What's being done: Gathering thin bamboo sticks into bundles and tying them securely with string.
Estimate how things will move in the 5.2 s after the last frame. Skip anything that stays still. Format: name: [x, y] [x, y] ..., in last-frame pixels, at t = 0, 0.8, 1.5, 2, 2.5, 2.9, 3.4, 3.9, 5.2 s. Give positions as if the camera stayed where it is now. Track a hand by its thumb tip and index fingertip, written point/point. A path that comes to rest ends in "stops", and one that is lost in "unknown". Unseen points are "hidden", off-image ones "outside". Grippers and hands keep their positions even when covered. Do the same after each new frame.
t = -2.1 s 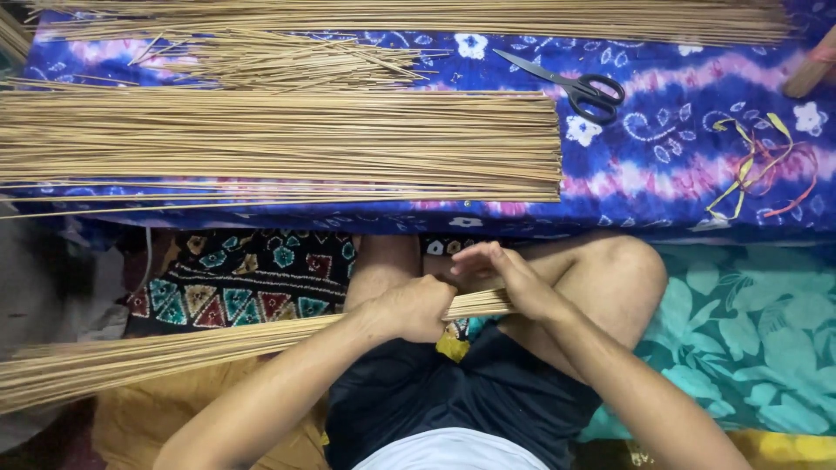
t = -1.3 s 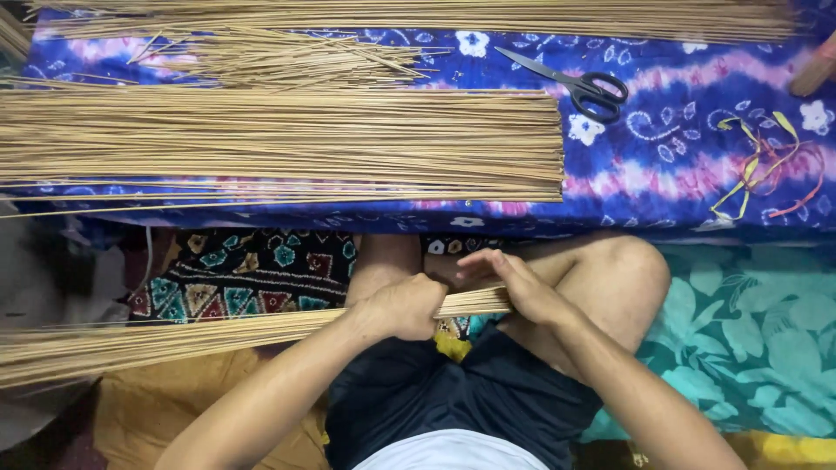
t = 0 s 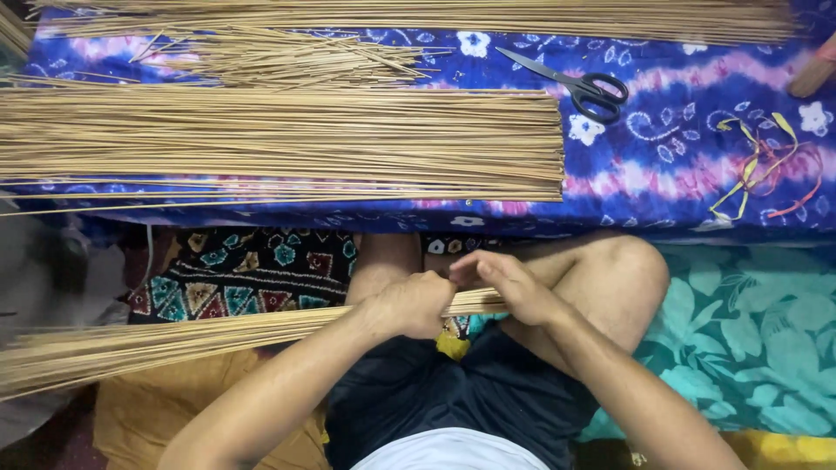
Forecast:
bundle of thin bamboo sticks: [242, 334] [235, 350] [234, 330] [241, 351] [246, 349] [243, 404] [236, 393] [234, 393] [225, 366]
left hand: [430, 321]/[433, 316] [449, 329]/[432, 331] [451, 319]/[439, 309] [438, 319]/[441, 313] [436, 316]/[439, 313] [422, 290]/[417, 289] [424, 292]/[410, 300] [428, 295]/[415, 302] [420, 308]/[423, 300]
right hand: [477, 264]/[450, 271] [482, 298]/[478, 290] [487, 306]/[485, 294] [524, 224]/[481, 238] [482, 260]/[460, 263] [510, 242]/[513, 237] [534, 195]/[540, 186] [526, 197]/[525, 188] [534, 197]/[533, 197]

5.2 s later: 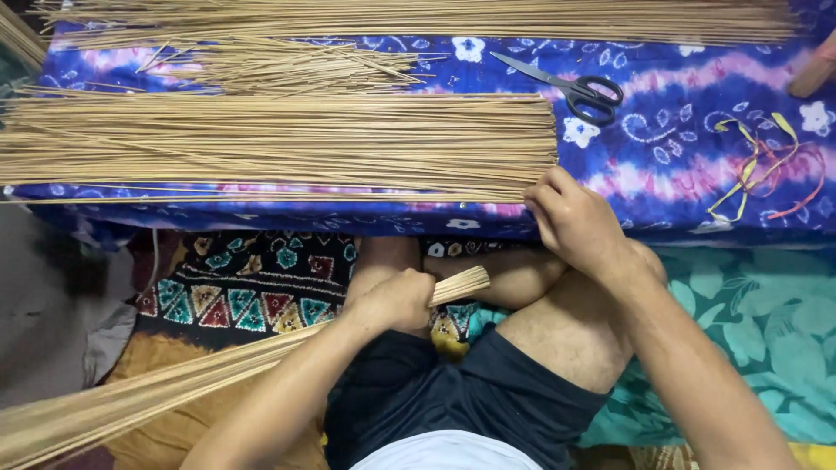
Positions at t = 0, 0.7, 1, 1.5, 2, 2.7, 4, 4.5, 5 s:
bundle of thin bamboo sticks: [229, 368] [227, 353] [210, 353] [372, 430] [373, 392] [373, 399] [290, 391] [224, 273] [233, 280]
pair of thin bamboo sticks: [268, 200] [231, 281] [200, 326] [435, 416] [404, 378] [409, 381] hidden hidden hidden
left hand: [421, 313]/[424, 304] [414, 281]/[415, 273] [411, 296]/[407, 293] [463, 358]/[452, 352] [452, 305]/[437, 314] [460, 299]/[443, 308] [476, 346]/[452, 340] [469, 317]/[463, 307] [451, 294]/[437, 292]
right hand: [533, 202]/[532, 202] [495, 278]/[490, 284] [508, 273]/[491, 274] [475, 269]/[468, 248] [477, 268]/[487, 234] [469, 265]/[474, 248] [535, 230]/[452, 242] [482, 344]/[472, 292] [507, 262]/[474, 211]

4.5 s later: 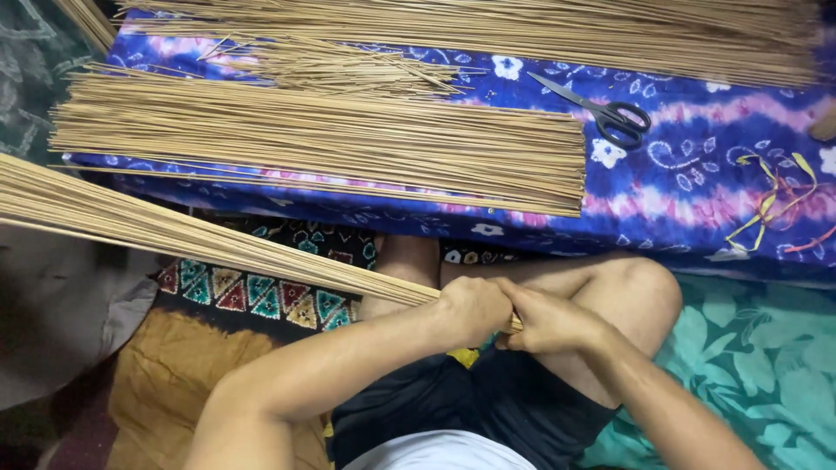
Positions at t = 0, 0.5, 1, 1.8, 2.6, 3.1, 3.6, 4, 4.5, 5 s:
bundle of thin bamboo sticks: [255, 256] [267, 260] [266, 237] [265, 255] [287, 292] [275, 277] [270, 279] [271, 290] [275, 304] [301, 308]
left hand: [485, 323]/[479, 314] [472, 296]/[459, 294] [465, 264]/[475, 261] [462, 283]/[468, 272] [483, 293]/[477, 281] [457, 292]/[458, 283] [459, 292]/[464, 286] [484, 302]/[481, 278] [480, 292]/[481, 286] [490, 291]/[489, 287]
right hand: [498, 349]/[492, 298] [530, 269]/[503, 216] [513, 295]/[526, 293] [526, 297]/[527, 283] [609, 216]/[525, 206] [587, 222]/[511, 229] [513, 322]/[511, 279] [526, 280]/[525, 275] [511, 302]/[513, 259] [578, 239]/[589, 218]

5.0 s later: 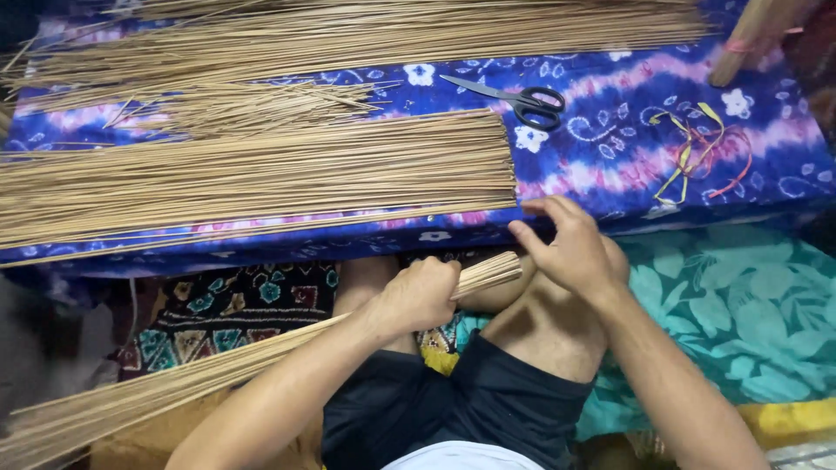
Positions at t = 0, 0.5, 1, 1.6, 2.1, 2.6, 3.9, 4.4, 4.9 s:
bundle of thin bamboo sticks: [255, 358] [288, 340] [289, 340] [280, 339] [270, 347] [249, 363] [242, 363] [238, 371] [242, 377]
yellow string: [686, 149] [681, 150] [661, 128] [644, 134] stops
pink string: [722, 155] [722, 155] [722, 155] [722, 152] [585, 168] [519, 188] [432, 236] [445, 276] [444, 270]
left hand: [444, 298]/[443, 294] [463, 296]/[459, 295] [461, 297]/[457, 293] [454, 305]/[457, 294] [455, 305]/[452, 294] [438, 308]/[432, 297] [442, 291]/[435, 278] [453, 288]/[451, 237] [458, 295]/[464, 244]
right hand: [515, 230]/[522, 207] [651, 224]/[655, 201] [630, 134]/[628, 113] [692, 188]/[694, 180] [586, 174]/[589, 156] [514, 190]/[504, 179] [455, 252]/[452, 242] [449, 267]/[458, 256] [441, 268]/[455, 261]

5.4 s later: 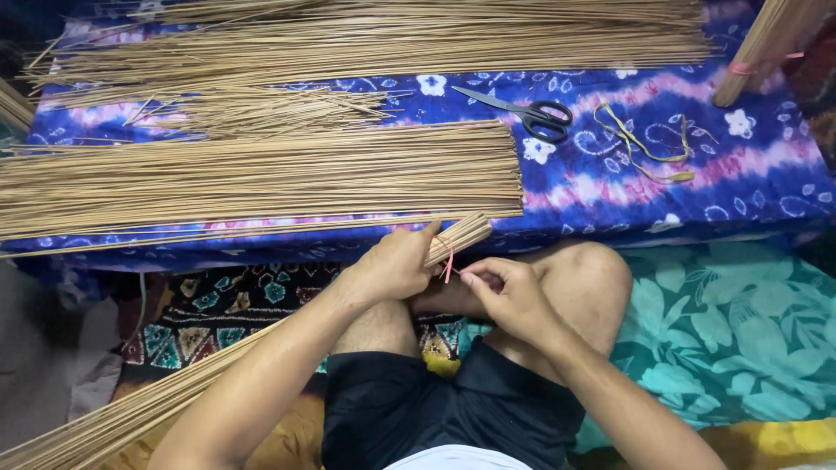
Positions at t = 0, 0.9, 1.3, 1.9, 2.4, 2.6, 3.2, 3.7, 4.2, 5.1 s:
bundle of thin bamboo sticks: [235, 359] [239, 351] [238, 351] [243, 357] [244, 352] [245, 351] [238, 352] [243, 332] [234, 341] [218, 361]
pink string: [449, 262] [458, 280] [452, 271] [449, 296] [452, 306] [453, 306] [437, 302] [430, 334] [437, 329] [418, 285]
left hand: [438, 271]/[437, 227] [430, 286]/[428, 272] [426, 291]/[425, 278] [440, 294]/[438, 280] [436, 298]/[439, 285] [435, 298]/[439, 284] [436, 300]/[430, 285] [424, 324]/[427, 319] [431, 318]/[432, 312] [414, 284]/[406, 276]
right hand: [464, 280]/[459, 276] [481, 288]/[475, 285] [466, 282]/[461, 274] [456, 301]/[449, 297] [458, 318]/[444, 313] [460, 320]/[439, 311] [466, 337]/[461, 309] [548, 214]/[479, 216] [527, 223]/[462, 230] [463, 314]/[459, 316]

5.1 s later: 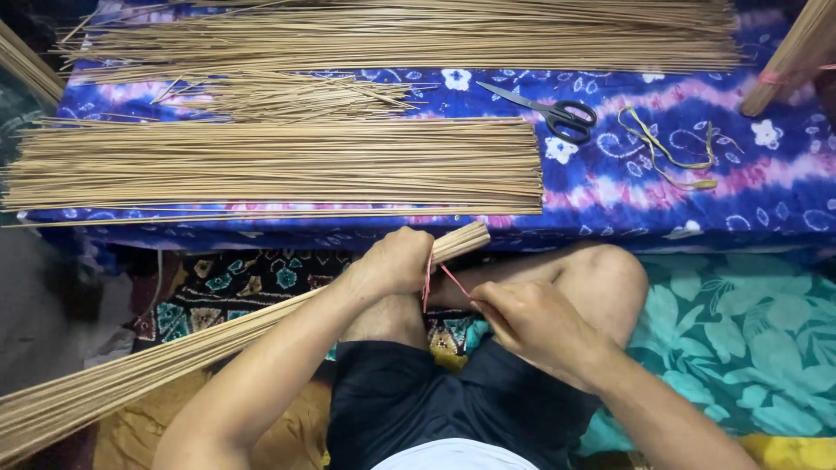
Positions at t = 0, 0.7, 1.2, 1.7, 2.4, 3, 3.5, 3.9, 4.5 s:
bundle of thin bamboo sticks: [235, 334] [268, 331] [253, 320] [260, 329] [272, 332] [283, 215] [292, 153] [294, 142] [294, 143]
pink string: [438, 272] [492, 337] [456, 282] [478, 327] [480, 280] [517, 172] [497, 138] stops
left hand: [430, 272]/[422, 264] [467, 346]/[465, 345] [451, 285]/[444, 284] [454, 336]/[456, 335] [480, 305]/[463, 297] [493, 187]/[493, 182] [479, 139]/[479, 127] [486, 138]/[484, 121] [496, 138]/[491, 127]
right hand: [481, 303]/[476, 304] [497, 284]/[493, 290] [470, 296]/[461, 303] [500, 311]/[498, 312] [493, 294]/[505, 304] [517, 175]/[524, 176] [499, 138]/[501, 143] [498, 134]/[500, 139] [500, 129]/[503, 133]

